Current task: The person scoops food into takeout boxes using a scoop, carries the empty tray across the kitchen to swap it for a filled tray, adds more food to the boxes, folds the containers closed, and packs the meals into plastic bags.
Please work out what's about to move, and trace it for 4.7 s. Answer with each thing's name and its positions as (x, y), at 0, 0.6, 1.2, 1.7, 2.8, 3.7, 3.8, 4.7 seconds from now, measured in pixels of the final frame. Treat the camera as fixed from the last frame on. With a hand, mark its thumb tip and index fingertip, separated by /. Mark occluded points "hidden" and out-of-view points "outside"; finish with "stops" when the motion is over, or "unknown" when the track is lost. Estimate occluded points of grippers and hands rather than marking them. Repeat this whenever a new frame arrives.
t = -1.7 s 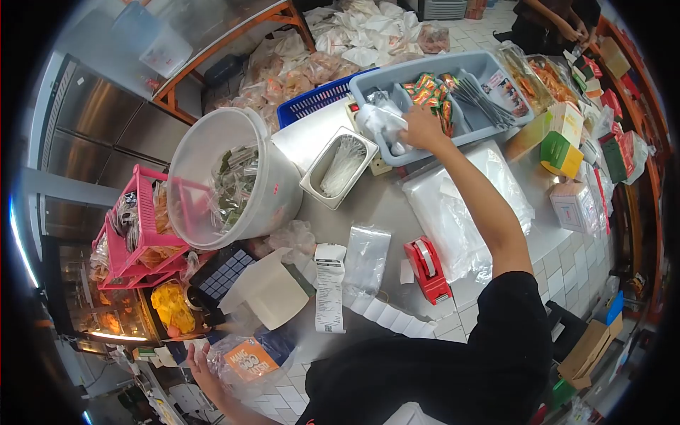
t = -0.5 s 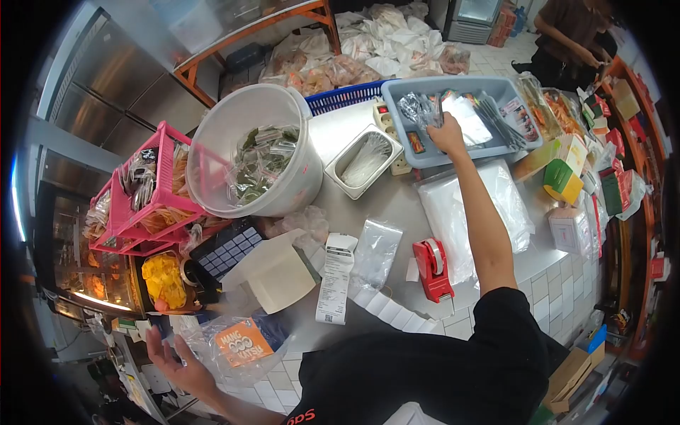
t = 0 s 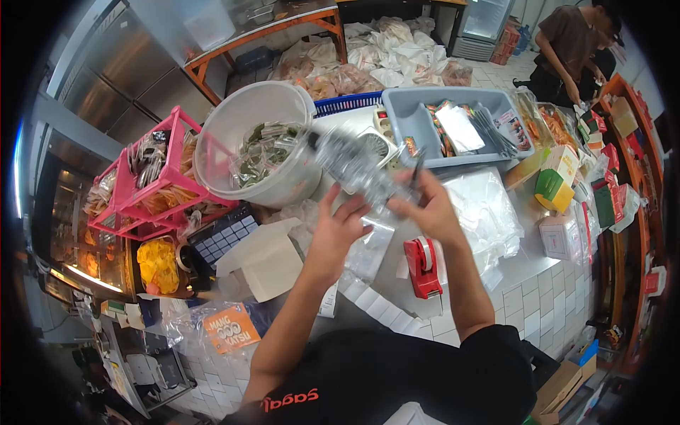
bundle of wrapped black spoons: (351, 168) (330, 265) (363, 280) (345, 265) (413, 133) stops
single wrapped black spoon: hidden (407, 245) (455, 277) (468, 277) (367, 224) (176, 349) (189, 334) hidden
orange and blue Mang Katsu box: (234, 327) (234, 327) (234, 327) (234, 327) (234, 327) (234, 327) (234, 327) (216, 334)
left hand: (353, 215)/(347, 191) (371, 285)/(361, 274) (374, 309)/(362, 278) (358, 301)/(346, 274) (296, 317)/(293, 294) (174, 338)/(163, 329) (169, 344)/(165, 336) (150, 339)/(151, 331)
right hand: (395, 203)/(400, 175) (410, 237)/(412, 215) (430, 279)/(424, 264) (482, 241)/(485, 229) (359, 179)/(362, 166) (182, 353)/(172, 350) (192, 336)/(187, 332) (224, 355)/(233, 343)

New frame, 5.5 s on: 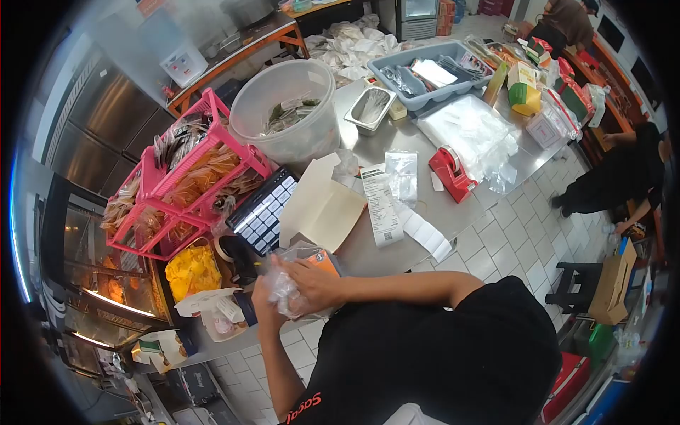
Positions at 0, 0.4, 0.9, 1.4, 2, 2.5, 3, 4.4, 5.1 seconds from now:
orange and blue Mang Katsu box: (317, 270) (315, 274) (298, 280) (276, 286) (260, 282) (273, 283) (297, 305) (303, 275) (301, 271)
clear plastic takeout bag: (292, 284) (287, 286) (289, 280) (262, 284) (251, 282) (258, 281) (281, 303) (298, 274) (297, 275)
thin white zip tie: hidden hidden hidden hidden hidden hidden hidden (324, 281) (301, 282)
left hand: (294, 294)/(282, 280) (310, 307)/(283, 279) (312, 281)/(289, 266) (218, 272)/(237, 269) (221, 274)/(235, 265) (225, 277)/(227, 266) (268, 299)/(269, 295) (293, 279)/(285, 265) (295, 288)/(290, 288)
right hand: (298, 316)/(274, 277) (273, 301)/(272, 286) (282, 314)/(280, 286) (322, 310)/(299, 318) (303, 295)/(287, 316) (304, 289)/(278, 256) (362, 131)/(363, 131) (322, 268)/(323, 263) (297, 284)/(298, 288)

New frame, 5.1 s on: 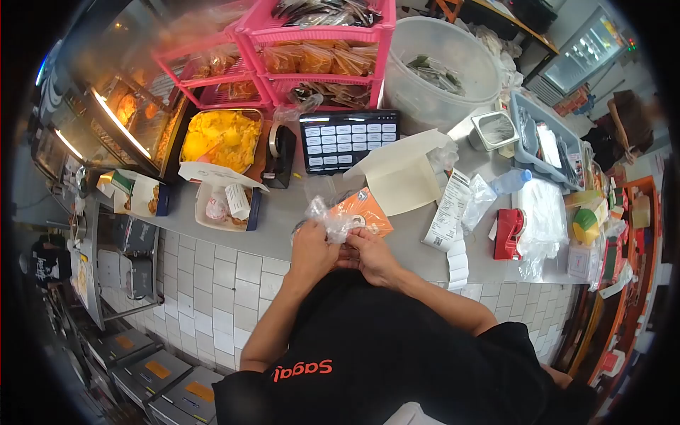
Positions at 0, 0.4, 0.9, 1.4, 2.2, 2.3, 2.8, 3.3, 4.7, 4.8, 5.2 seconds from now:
right hand: (345, 234)/(341, 237) (347, 236)/(346, 236) (353, 233)/(353, 228) (347, 233)/(348, 232) (348, 232)/(347, 233) (348, 232)/(347, 233) (347, 229)/(346, 230) (348, 229)/(359, 219) (348, 229)/(356, 218) (349, 229)/(358, 222) (360, 233)/(361, 227)

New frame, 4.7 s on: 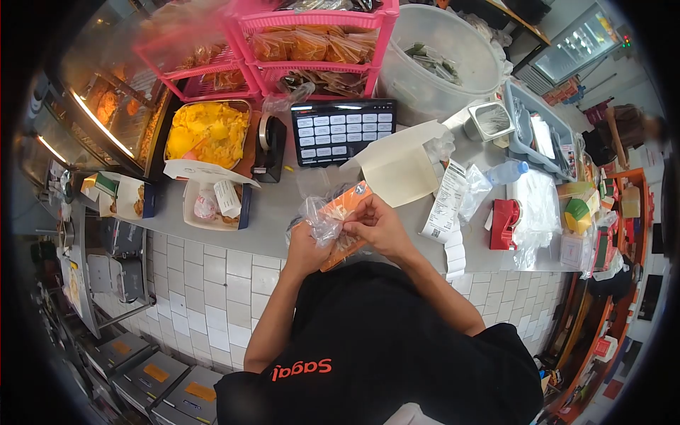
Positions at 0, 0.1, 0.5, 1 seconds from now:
left hand: (338, 230)/(336, 223) (337, 228)/(334, 222) (336, 219)/(330, 216) (338, 212)/(328, 209)
right hand: (348, 225)/(356, 214) (350, 225)/(358, 218) (361, 230)/(361, 223) (342, 240)/(350, 238)

